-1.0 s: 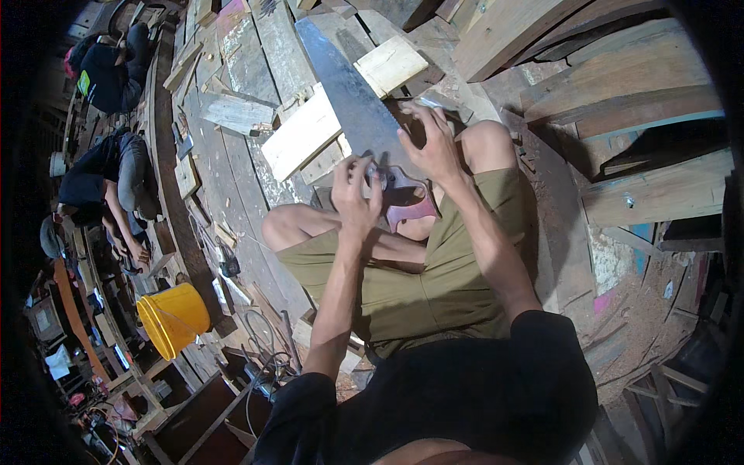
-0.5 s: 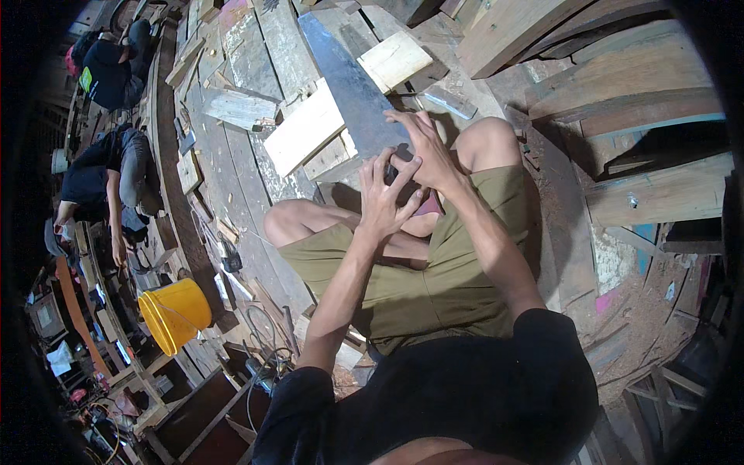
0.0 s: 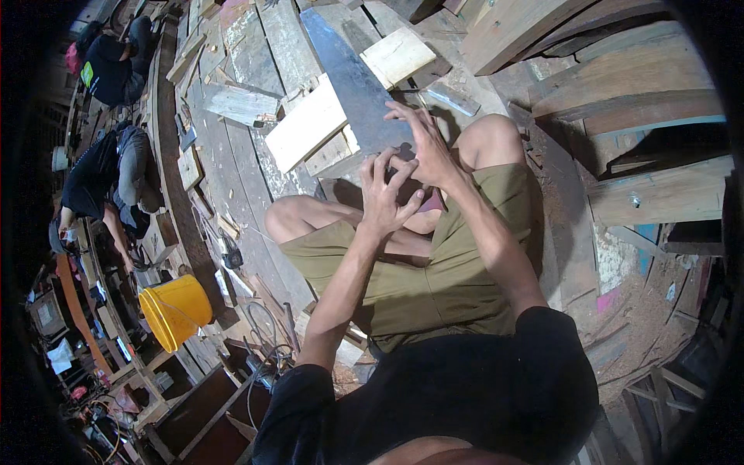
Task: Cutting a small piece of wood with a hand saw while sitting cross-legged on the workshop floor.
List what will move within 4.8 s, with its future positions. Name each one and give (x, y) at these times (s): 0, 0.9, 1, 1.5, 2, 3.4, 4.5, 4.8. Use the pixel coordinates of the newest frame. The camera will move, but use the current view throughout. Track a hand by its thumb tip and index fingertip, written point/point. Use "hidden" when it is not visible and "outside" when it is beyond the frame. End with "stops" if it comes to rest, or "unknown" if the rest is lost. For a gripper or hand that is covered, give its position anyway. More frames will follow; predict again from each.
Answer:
left hand: (421, 193)/(414, 160) (427, 198)/(421, 167) (424, 194)/(415, 167) (411, 176)/(405, 167) (404, 180)/(400, 172) (404, 180)/(400, 169) (416, 192)/(414, 161) (416, 189)/(413, 159)
right hand: (395, 156)/(392, 103) (398, 157)/(390, 105) (399, 159)/(388, 107) (397, 162)/(380, 113) (392, 163)/(369, 122) (392, 165)/(369, 123) (388, 162)/(411, 92) (383, 171)/(421, 87)

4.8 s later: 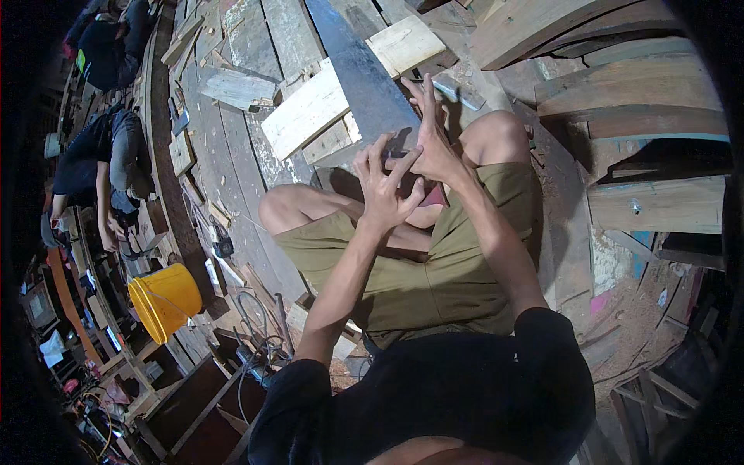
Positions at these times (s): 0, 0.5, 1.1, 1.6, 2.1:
hand saw with red handle: (374, 95) (375, 94) (375, 100) (374, 97) (397, 74)
left hand: (419, 181)/(417, 150) (428, 179)/(427, 148) (360, 149)/(354, 134) (347, 140)/(346, 130) (340, 88)/(318, 78)
right hand: (386, 160)/(431, 76) (396, 146)/(420, 77) (411, 219)/(411, 198) (398, 206)/(406, 181) (452, 144)/(465, 141)

